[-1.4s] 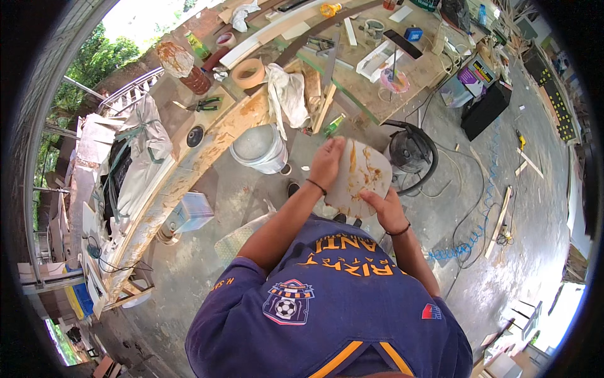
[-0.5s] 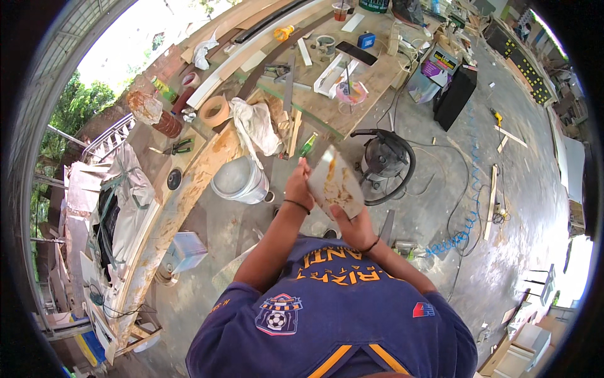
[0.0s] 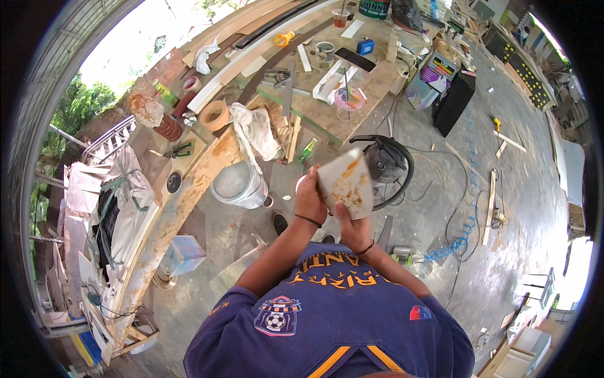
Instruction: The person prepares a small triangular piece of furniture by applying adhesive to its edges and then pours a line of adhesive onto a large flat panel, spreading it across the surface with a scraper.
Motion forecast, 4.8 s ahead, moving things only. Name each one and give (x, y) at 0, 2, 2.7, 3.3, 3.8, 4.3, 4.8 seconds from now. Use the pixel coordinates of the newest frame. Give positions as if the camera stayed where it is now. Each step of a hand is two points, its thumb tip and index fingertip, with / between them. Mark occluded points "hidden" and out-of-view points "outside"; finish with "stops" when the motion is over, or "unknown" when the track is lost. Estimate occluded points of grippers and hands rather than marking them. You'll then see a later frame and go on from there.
white glue-stained scraper sheet: (345, 184) (361, 181) (356, 181) (350, 185) (353, 187) (368, 193) (350, 197)
left hand: (311, 167)/(324, 165) (291, 162)/(298, 165) (316, 163)/(325, 164) (271, 162)/(281, 167) (318, 190)/(314, 194) (293, 184)/(292, 171) (324, 190)/(325, 191)
right hand: (339, 204)/(337, 192) (363, 201)/(366, 184) (344, 202)/(340, 192) (353, 206)/(352, 190) (363, 208)/(358, 189) (372, 215)/(369, 198) (363, 224)/(370, 184)

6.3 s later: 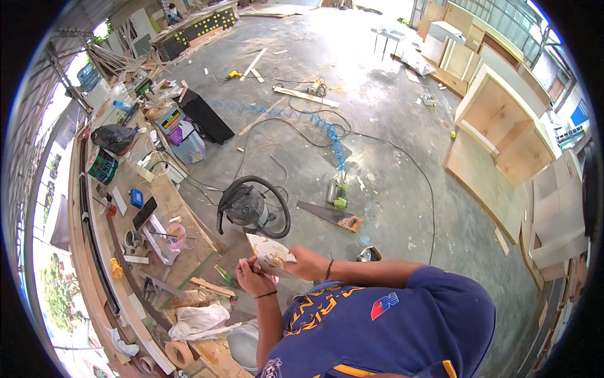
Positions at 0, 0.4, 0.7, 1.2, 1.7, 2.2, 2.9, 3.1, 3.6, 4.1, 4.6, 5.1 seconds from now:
white glue-stained scraper sheet: (269, 254) (261, 271) (258, 279) (261, 264) (266, 259) (256, 277) (251, 281) (251, 284) (269, 260) (262, 275) (262, 275) (255, 281)
left hand: (241, 260)/(246, 260) (252, 274)/(255, 275) (253, 281)/(254, 280) (261, 287)/(262, 292) (241, 277)/(242, 267) (230, 273)/(236, 275) (226, 282)/(231, 282) (220, 285)/(225, 284) (245, 282)/(250, 286) (237, 274)/(241, 274) (239, 279)/(244, 277) (229, 282)/(236, 280)
right hand: (283, 264)/(274, 255) (276, 282)/(261, 268) (274, 287)/(258, 274) (276, 276)/(267, 265) (275, 277)/(266, 258) (263, 295)/(253, 281) (258, 301)/(250, 289) (260, 296)/(253, 286) (277, 269)/(274, 257) (268, 289)/(259, 276) (265, 290)/(259, 281) (264, 292)/(261, 284)

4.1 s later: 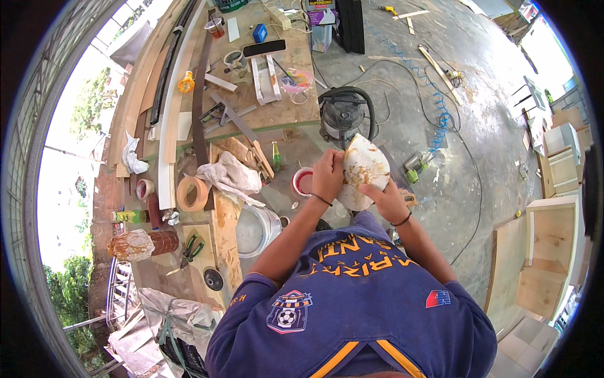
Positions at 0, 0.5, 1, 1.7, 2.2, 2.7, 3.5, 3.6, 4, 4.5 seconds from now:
white glue-stained scraper sheet: (363, 171) (357, 172) (352, 171) (374, 172) (374, 177) (364, 181) (361, 181) (359, 183) (351, 183) (369, 179)
left hand: (340, 153)/(339, 157) (331, 160)/(334, 162) (325, 155)/(330, 159) (339, 158)/(336, 161) (351, 157)/(351, 157) (340, 157)/(340, 161) (335, 157)/(339, 167) (328, 155)/(335, 165) (327, 165)/(330, 173) (340, 164)/(342, 164)
right hand: (363, 187)/(360, 170) (356, 186)/(352, 175) (360, 186)/(357, 178) (378, 189)/(375, 178) (374, 194)/(372, 177) (362, 199)/(358, 189) (363, 200)/(358, 190) (363, 197)/(359, 188) (360, 192)/(361, 183) (375, 189)/(372, 175)

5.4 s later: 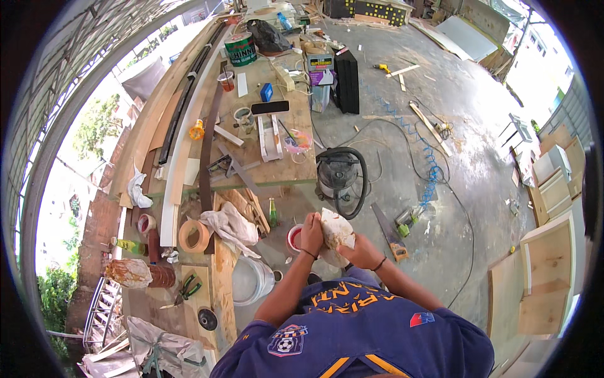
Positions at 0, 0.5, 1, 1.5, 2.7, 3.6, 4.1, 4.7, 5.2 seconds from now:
white glue-stained scraper sheet: (337, 234) (343, 230) (329, 234) (337, 222) (318, 215) (320, 206) (318, 220) (321, 212) (315, 220)
left hand: (318, 214)/(322, 217) (325, 211)/(328, 213) (310, 210)/(319, 216) (317, 204)/(320, 208) (293, 215)/(299, 219) (295, 222)/(294, 220) (287, 227)/(291, 226) (294, 223)/(297, 224) (283, 234)/(289, 231)
right hand: (340, 248)/(338, 235) (345, 242)/(342, 227) (334, 248)/(333, 235) (338, 236)/(333, 224) (328, 219)/(323, 212) (332, 213)/(323, 208) (332, 229)/(327, 227) (333, 222)/(324, 221) (330, 230)/(323, 229)

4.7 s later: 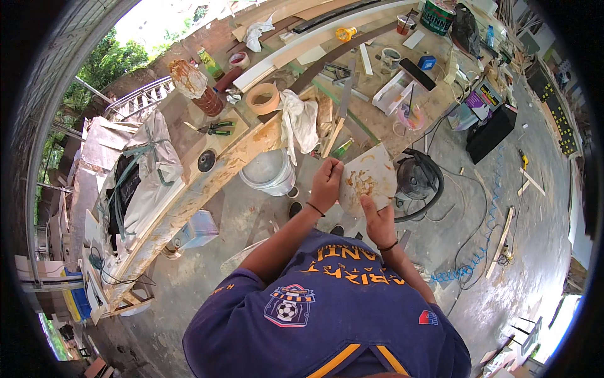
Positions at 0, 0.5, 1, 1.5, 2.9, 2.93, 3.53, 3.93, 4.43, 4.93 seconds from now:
white glue-stained scraper sheet: (367, 180) (357, 182) (366, 175) (365, 182) (352, 182) (350, 185) (336, 204) (337, 206) (341, 205) (378, 173)
left hand: (341, 164)/(341, 168) (325, 164)/(332, 167) (339, 160)/(343, 161) (336, 159)/(341, 164) (326, 168)/(333, 173) (322, 168)/(329, 173) (324, 164)/(334, 171) (320, 163)/(321, 174) (276, 152)/(278, 156) (330, 160)/(333, 158)
right hand: (365, 197)/(361, 189) (356, 200)/(353, 194) (363, 198)/(360, 190) (358, 203)/(356, 196) (349, 203)/(348, 194) (348, 204)/(347, 194) (348, 225)/(339, 206) (351, 225)/(342, 209) (353, 222)/(348, 205) (386, 188)/(377, 174)

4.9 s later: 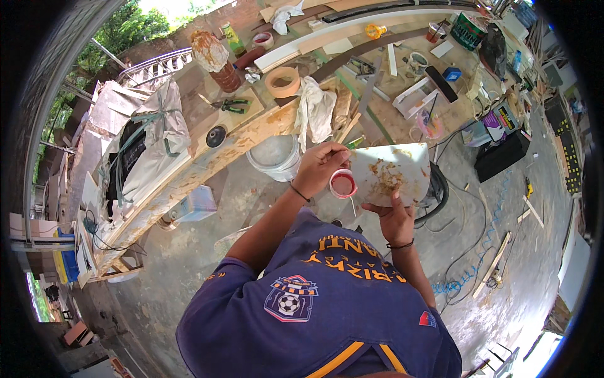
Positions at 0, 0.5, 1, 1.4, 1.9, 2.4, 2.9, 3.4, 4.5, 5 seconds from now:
white glue-stained scraper sheet: (390, 175) (379, 181) (356, 176) (341, 141) (292, 78) (278, 76) stops
round black sanding disc pad: (216, 136) (216, 136) (216, 136) (216, 136) (216, 136) (219, 132) (226, 131) (227, 130) (212, 116) (212, 116)
reddish-brown sandpaper roll: (249, 58) (249, 58) (249, 58) (249, 58) (249, 58) (249, 58) (251, 62) (243, 38) (229, 118) (215, 134)
left hand: (345, 154)/(348, 152) (339, 152)/(335, 154) (260, 191)/(257, 170) (250, 177)/(247, 159) (237, 143)/(231, 128) (230, 145)/(222, 130) (214, 137)/(221, 136) (214, 138)/(216, 143) (216, 128)/(215, 122) (208, 136)/(200, 128)
right hand: (397, 192)/(390, 176) (381, 201)/(380, 186) (367, 189)/(392, 160) (353, 154)/(383, 130) (306, 84)/(319, 78) (268, 64)/(269, 53) (258, 67)/(249, 57) (249, 43)/(249, 34) (245, 110)/(240, 118) (232, 125)/(227, 134)

